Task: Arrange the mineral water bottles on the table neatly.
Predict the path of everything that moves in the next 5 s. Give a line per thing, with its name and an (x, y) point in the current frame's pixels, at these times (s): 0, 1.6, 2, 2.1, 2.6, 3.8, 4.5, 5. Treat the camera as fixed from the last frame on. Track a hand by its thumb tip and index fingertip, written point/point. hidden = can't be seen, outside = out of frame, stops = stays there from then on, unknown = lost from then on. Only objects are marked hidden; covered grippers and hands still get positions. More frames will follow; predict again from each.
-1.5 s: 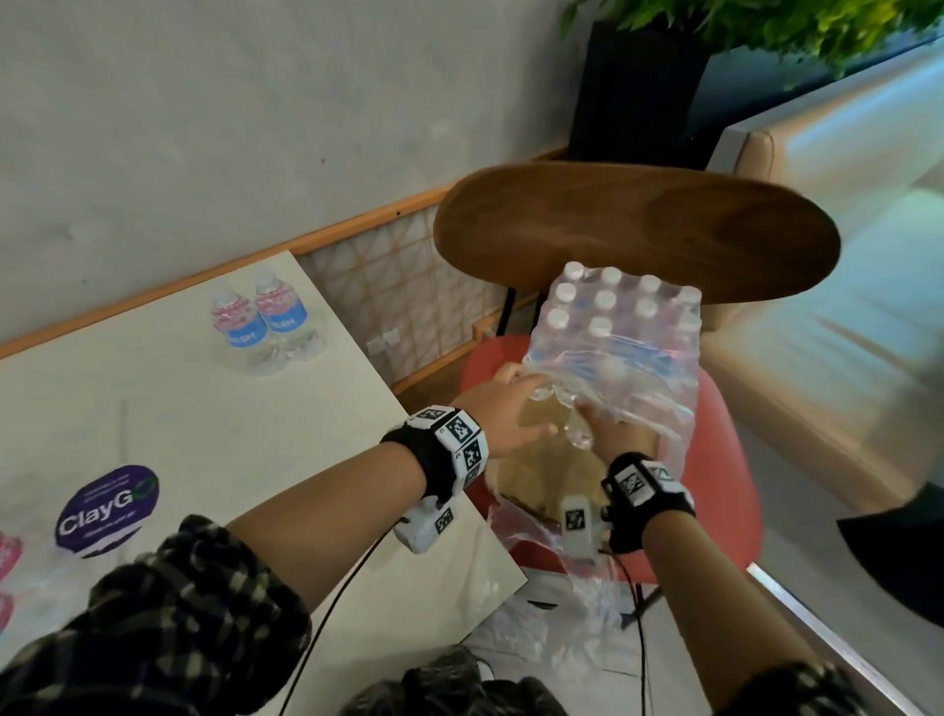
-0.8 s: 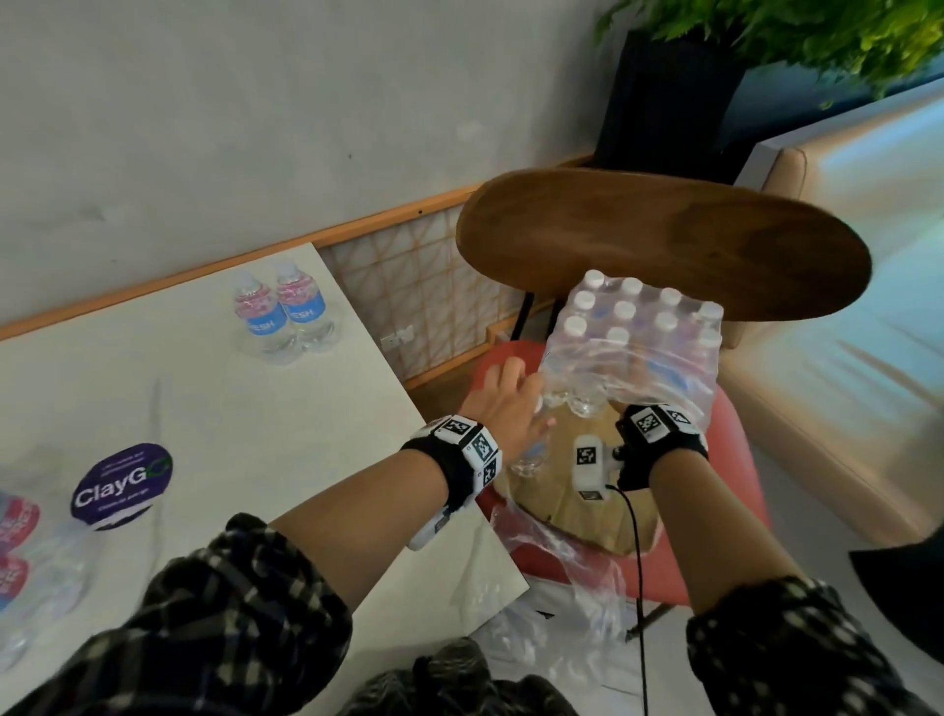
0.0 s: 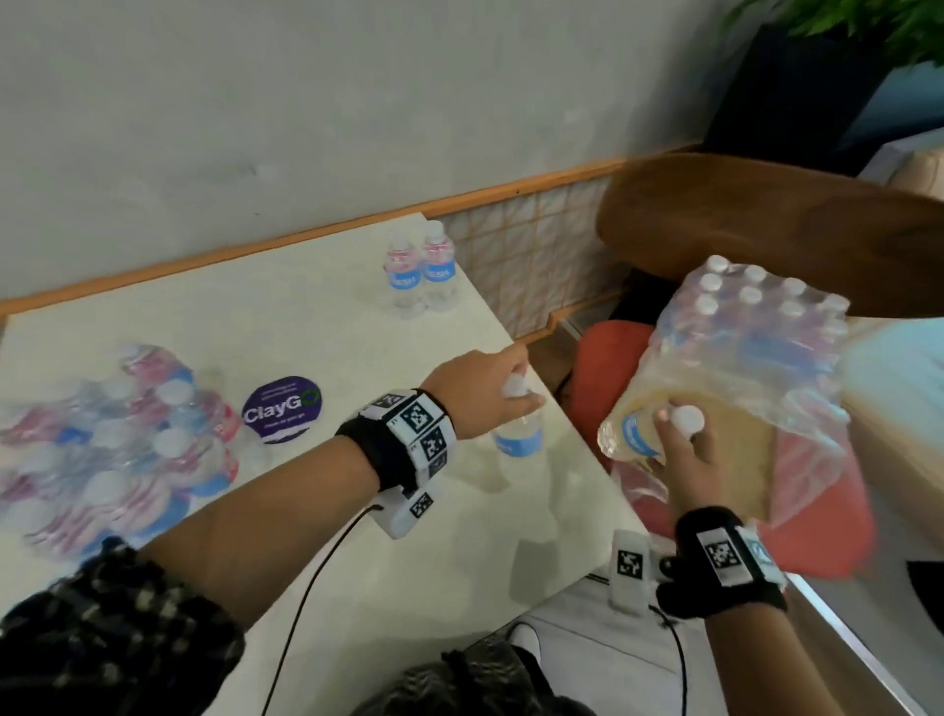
small water bottle: (516, 428) (213, 473) (198, 466) (198, 466) (167, 478) hidden hidden hidden
small water bottle: (645, 433) (234, 479) (224, 487) (222, 489) (211, 498) hidden hidden hidden
small water bottle: hidden (183, 538) (183, 538) (177, 539) (147, 544) (158, 551) hidden hidden
small water bottle: hidden hidden (141, 508) (141, 508) (104, 514) hidden hidden hidden
small water bottle: hidden hidden (81, 539) (81, 539) (46, 557) hidden hidden hidden
clear plastic bottle packaging: (737, 387) (737, 387) (737, 387) (737, 387) (737, 387) (737, 387) (737, 387) (711, 373)
left hand: (544, 394)/(512, 380) (162, 471)/(174, 440) (39, 426)/(16, 401) (43, 426)/(23, 399) (24, 432)/(22, 411) (155, 439)/(184, 381) (665, 423)/(686, 405) (667, 394)/(667, 390)
right hand: (658, 406)/(663, 400) (268, 459)/(193, 499) unknown

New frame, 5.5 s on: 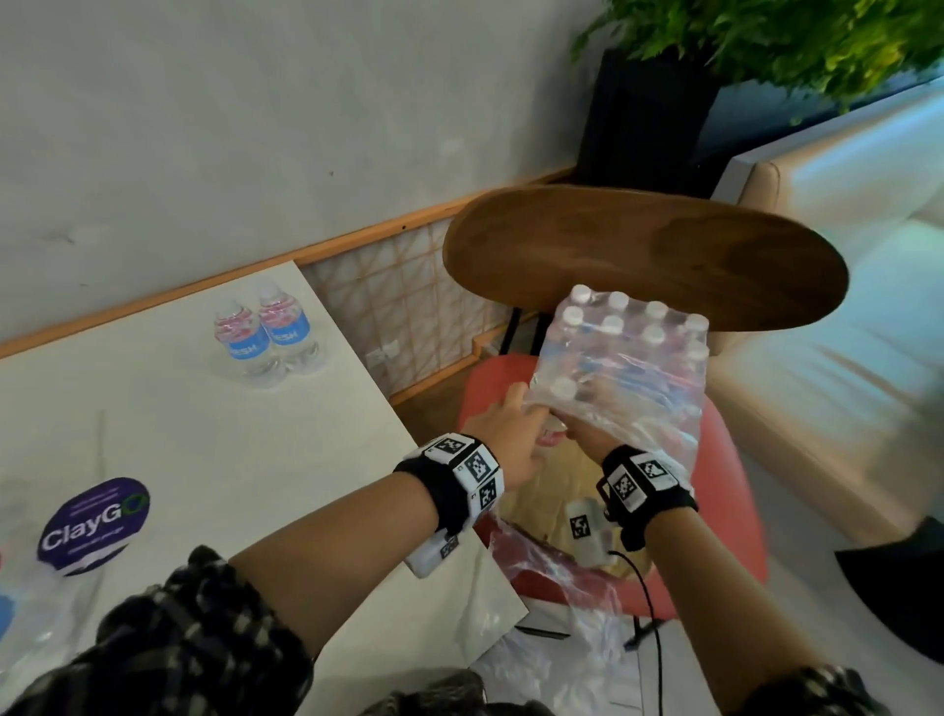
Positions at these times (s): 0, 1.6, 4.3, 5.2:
small water bottle: (552, 425) (237, 552) outside hidden
small water bottle: hidden (456, 504) outside hidden
left hand: (544, 456)/(542, 423) (263, 508)/(243, 474) outside (521, 496)/(545, 472)
right hand: (539, 402)/(543, 401) (465, 473)/(482, 449) outside (575, 452)/(585, 447)

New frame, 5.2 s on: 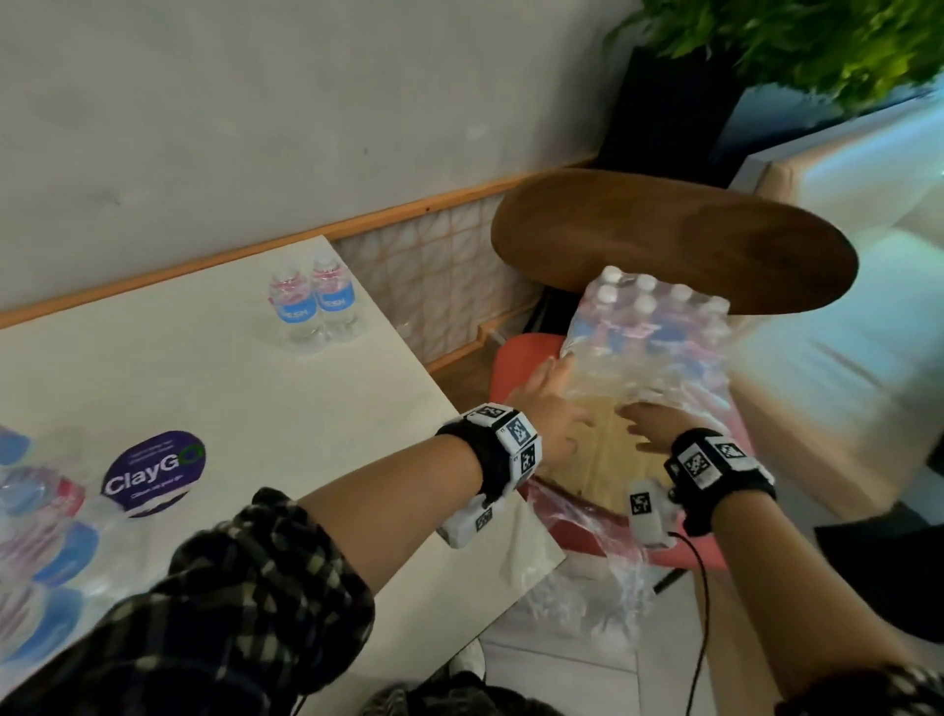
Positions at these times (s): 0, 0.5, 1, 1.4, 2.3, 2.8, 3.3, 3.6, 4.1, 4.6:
small water bottle: hidden hidden (592, 378) (578, 393) (563, 401) (518, 430) (219, 529) (129, 568) (90, 442) (39, 449)
small water bottle: hidden hidden hidden hidden (631, 370) (595, 430) (315, 536) (184, 574) (187, 573) (153, 562)
clear plastic bottle packaging: (642, 376) (629, 371) (633, 381) (638, 372) (638, 378) (627, 389) stops
left hand: (574, 445)/(593, 426) (581, 402)/(583, 380) (585, 394)/(586, 365) (610, 376)/(598, 355) (590, 385)/(578, 366) (549, 405)/(505, 380) (256, 491)/(232, 462) (143, 532)/(107, 525) (76, 411)/(64, 399) (10, 432)/(26, 413)

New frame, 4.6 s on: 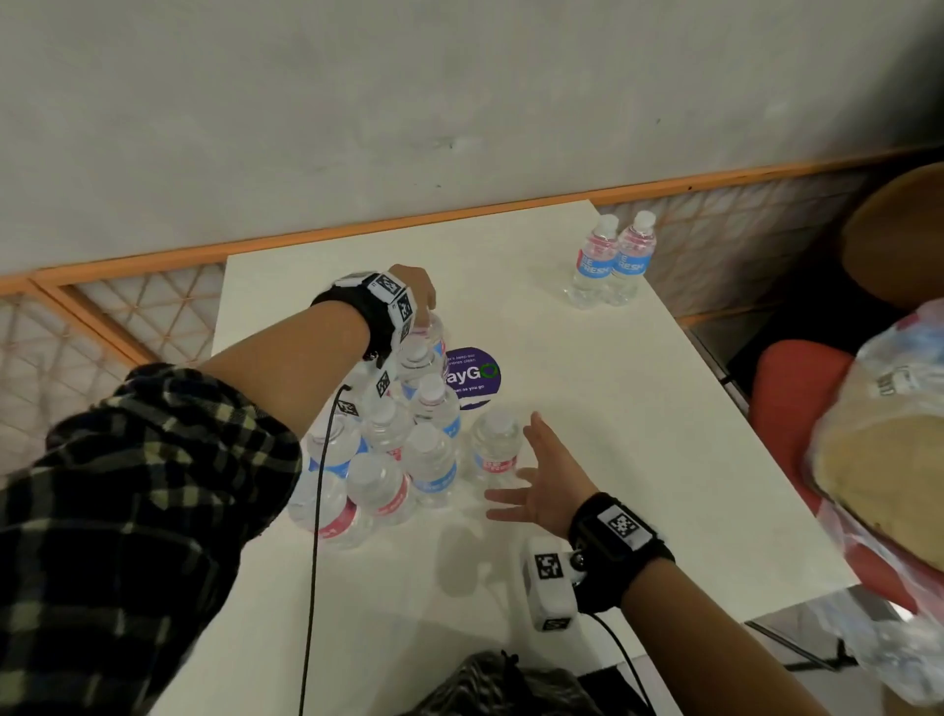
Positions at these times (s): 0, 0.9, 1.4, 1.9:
small water bottle: (497, 449) (462, 447) (449, 452) (449, 452)
left hand: (420, 319)/(421, 307) (428, 317)/(422, 286) (420, 329)/(423, 296) (509, 328)/(509, 288)
right hand: (523, 415)/(517, 434) (478, 406)/(441, 458) (481, 423)/(475, 452) (541, 416)/(536, 428)

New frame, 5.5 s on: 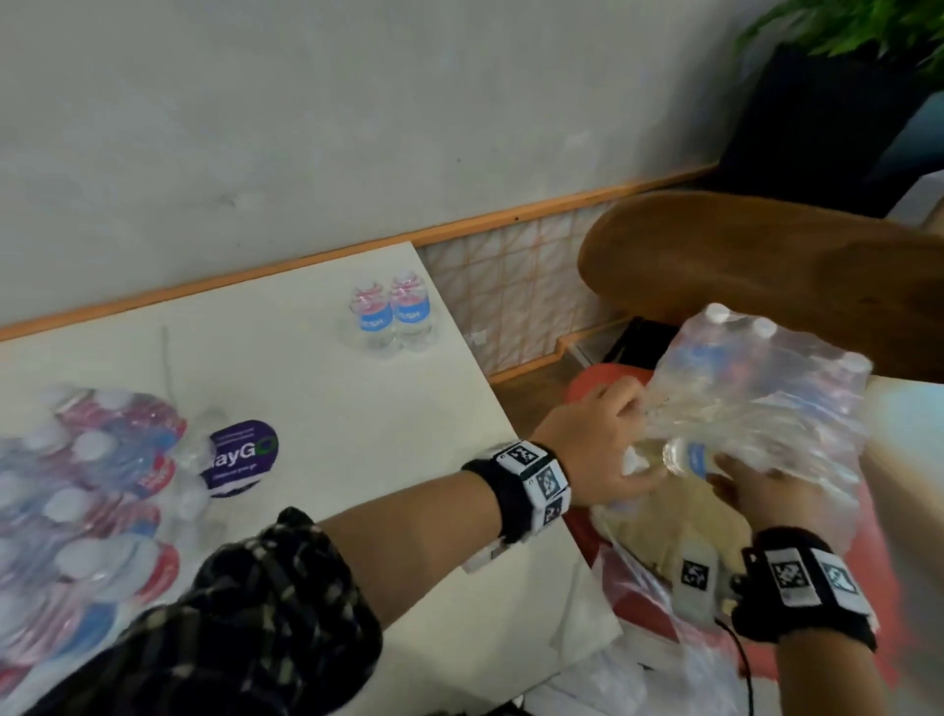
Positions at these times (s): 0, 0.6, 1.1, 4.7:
small water bottle: (625, 480) (262, 498) (170, 490) hidden
small water bottle: (696, 459) (378, 541) (209, 539) hidden
clear plastic bottle packaging: (745, 428) (646, 495) (646, 495) (729, 424)
left hand: (668, 474)/(635, 435) (304, 483)/(272, 456) (173, 468)/(177, 461) (675, 440)/(661, 424)
right hand: (715, 455)/(708, 444) (388, 549)/(385, 529) (211, 569)/(242, 519) (678, 429)/(683, 426)

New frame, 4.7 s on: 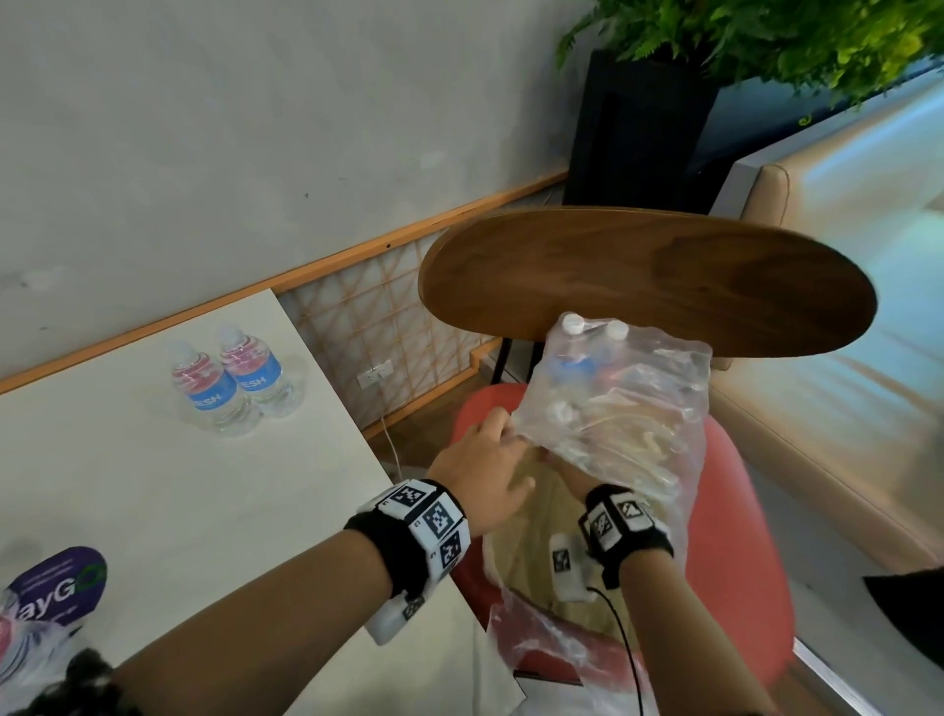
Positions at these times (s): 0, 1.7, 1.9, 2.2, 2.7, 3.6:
small water bottle: hidden (509, 507) (492, 533) (293, 606) outside outside
small water bottle: (609, 354) hidden (587, 499) (443, 669) outside outside
left hand: (535, 479)/(523, 462) (538, 523)/(518, 469) (543, 514)/(502, 475) (329, 564)/(284, 528) outside/(19, 658) outside

